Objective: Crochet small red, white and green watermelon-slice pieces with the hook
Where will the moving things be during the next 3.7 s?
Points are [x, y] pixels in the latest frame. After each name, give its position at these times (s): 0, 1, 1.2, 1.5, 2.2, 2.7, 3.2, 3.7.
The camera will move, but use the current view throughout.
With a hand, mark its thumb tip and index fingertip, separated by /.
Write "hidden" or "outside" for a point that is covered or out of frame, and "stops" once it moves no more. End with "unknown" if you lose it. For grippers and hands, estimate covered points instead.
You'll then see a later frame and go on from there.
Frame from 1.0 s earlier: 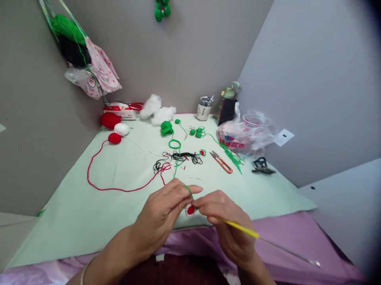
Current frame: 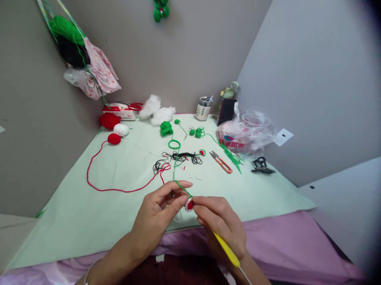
yellow-handled crochet hook: [226, 249] [216, 256] [222, 257] [230, 254] [232, 203] [227, 216] [215, 189] [205, 169]
unfinished crochet watermelon piece: [190, 204] [192, 206] [192, 203] [192, 206] [193, 203] [190, 202] [190, 202] [180, 175]
green working yarn strand: [181, 186] [185, 187] [185, 187] [186, 187] [184, 184] [184, 186] [178, 185] [173, 160]
left hand: [190, 196]/[192, 187] [193, 200]/[199, 190] [196, 201]/[195, 182] [197, 198]/[197, 180] [196, 198]/[195, 180] [195, 196]/[196, 180] [194, 193]/[189, 194] [185, 160]/[180, 169]
right hand: [201, 214]/[190, 210] [204, 222]/[190, 210] [202, 218]/[193, 206] [203, 218]/[192, 212] [206, 196]/[198, 197] [200, 201]/[193, 196] [197, 189]/[193, 189] [186, 169]/[183, 177]

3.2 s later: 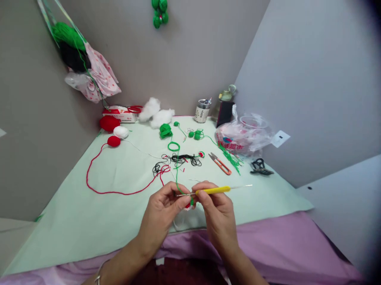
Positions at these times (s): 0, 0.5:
yellow-handled crochet hook: [214, 191] [204, 171]
unfinished crochet watermelon piece: [190, 203] [180, 176]
green working yarn strand: [178, 187] [173, 162]
left hand: [194, 194]/[189, 195] [184, 162]/[180, 171]
right hand: [196, 190]/[193, 191] [186, 170]/[183, 179]

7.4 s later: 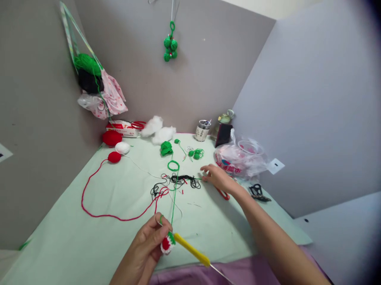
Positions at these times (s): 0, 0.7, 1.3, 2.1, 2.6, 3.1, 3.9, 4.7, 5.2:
yellow-handled crochet hook: [193, 251] [194, 229] [189, 283] [184, 280] [186, 281] [174, 275] [176, 223] [199, 219] [203, 245]
unfinished crochet watermelon piece: [167, 244] [170, 225] [173, 279] [171, 277] [174, 279] [163, 275] [157, 214] [179, 216] [175, 226]
small finished watermelon slice: [204, 173] [203, 157] stops
tangle of black yarn: [183, 180] [183, 180] [179, 179] [206, 165] [223, 112] [24, 97] [72, 191] stops
green working yarn strand: [161, 219] [160, 205] [169, 241] [168, 243] [170, 243] [160, 241] [148, 199] [166, 203] [166, 207]
left hand: [173, 221]/[167, 230] [168, 207]/[165, 213] [180, 256]/[174, 264] [176, 255]/[173, 260] [177, 258]/[175, 261] [163, 254]/[163, 259] [157, 196]/[154, 203] [180, 215]/[176, 198] [181, 221]/[176, 200]
right hand: [205, 176]/[202, 172] [177, 217]/[171, 200] [181, 175]/[178, 175] [206, 158]/[210, 165] [228, 105]/[225, 101] [85, 94]/[33, 92] [166, 224]/[159, 203] [183, 216]/[187, 211] [185, 234]/[181, 228]

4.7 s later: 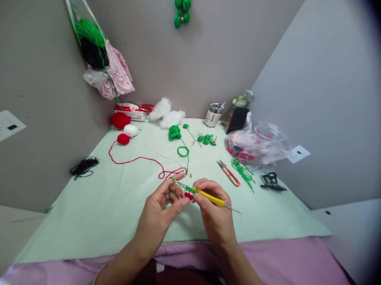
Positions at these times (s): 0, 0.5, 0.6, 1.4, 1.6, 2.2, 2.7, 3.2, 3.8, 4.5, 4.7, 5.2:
yellow-handled crochet hook: [210, 198] [215, 223] [221, 209] [214, 214] [201, 218] [187, 222] [181, 228] [184, 230] [185, 230] [186, 230] [188, 230] [194, 229]
unfinished crochet watermelon piece: [189, 195] [185, 203] [185, 203] [187, 205] [184, 201] [175, 202] [173, 203] [174, 204] [174, 204] [175, 205] [177, 205] [181, 207]
orange thread snips: [229, 173] [229, 173] [229, 173] [229, 173] [229, 173] [229, 173] [226, 169] [215, 183] [189, 206] [190, 204] [200, 198] [197, 204]
green working yarn strand: [174, 181] [175, 185] [172, 184] [176, 187] [171, 185] [168, 184] [166, 184] [167, 183] [167, 183] [167, 184] [169, 185] [173, 188]
left hand: [190, 194]/[185, 177] [191, 199]/[186, 178] [191, 201]/[183, 177] [186, 195]/[186, 183] [182, 193]/[181, 182] [178, 192]/[177, 185] [174, 189]/[173, 182] [175, 191]/[174, 183] [174, 192]/[174, 184] [177, 192]/[175, 187] [178, 193]/[177, 188] [183, 197]/[182, 193]
right hand: [192, 194]/[197, 190] [194, 212]/[191, 205] [200, 208]/[193, 202] [192, 207]/[185, 201] [189, 202]/[180, 186] [187, 197]/[189, 203] [224, 174]/[222, 173] [216, 176]/[205, 182] [186, 210]/[180, 209] [189, 202]/[182, 211] [189, 204]/[188, 203] [186, 205]/[188, 203]

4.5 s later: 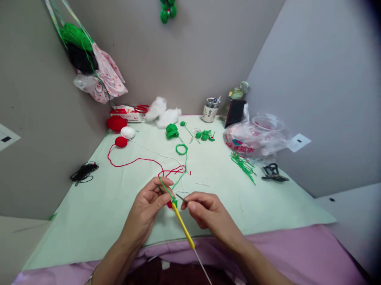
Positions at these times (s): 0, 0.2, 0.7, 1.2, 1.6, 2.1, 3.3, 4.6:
yellow-handled crochet hook: [184, 227] [186, 227] [192, 227] [183, 223] [185, 227] [185, 229] [208, 191] [229, 186]
unfinished crochet watermelon piece: [172, 203] [174, 204] [179, 206] [171, 201] [174, 201] [175, 203] [185, 196] [206, 190]
orange thread snips: [187, 202] [196, 195] [193, 201] [191, 199] [188, 204] [191, 200] [234, 177] [234, 177]
green working yarn strand: [163, 184] [165, 184] [170, 187] [164, 182] [166, 183] [167, 184] [172, 187] [145, 182]
left hand: [173, 191]/[171, 185] [174, 192]/[174, 187] [180, 195]/[180, 191] [175, 188]/[172, 183] [176, 189]/[174, 185] [178, 190]/[176, 185] [184, 191]/[182, 180] [135, 173]/[147, 159]
right hand: [185, 200]/[181, 209] [185, 202]/[186, 200] [183, 203]/[186, 201] [195, 195]/[189, 206] [186, 204]/[182, 208] [194, 194]/[188, 208] [187, 192]/[190, 188] [206, 182]/[209, 179]

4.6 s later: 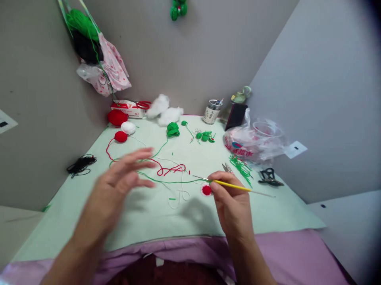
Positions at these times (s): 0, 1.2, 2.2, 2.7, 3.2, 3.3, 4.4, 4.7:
yellow-handled crochet hook: [231, 186] [221, 186] [231, 179] [241, 180] [210, 234] [221, 235] [232, 182] [241, 193]
unfinished crochet watermelon piece: [207, 189] [196, 191] [197, 190] [196, 193] [196, 195] [197, 195] [198, 193] [194, 195]
green working yarn strand: [149, 177] [189, 178] [188, 173] [188, 175] [189, 178] [192, 181] [187, 179] [186, 180]
left hand: [140, 168]/[152, 155] [197, 187]/[198, 174] [197, 181]/[196, 168] [196, 182]/[195, 170] [202, 191]/[197, 172] [202, 191]/[199, 174] [201, 188]/[198, 173] [199, 192]/[195, 174]
right hand: [208, 182]/[211, 179] [207, 184]/[200, 182] [215, 178]/[209, 180] [220, 180]/[211, 186] [201, 201]/[189, 198] [205, 200]/[194, 197] [217, 181]/[207, 185] [216, 191]/[205, 192]

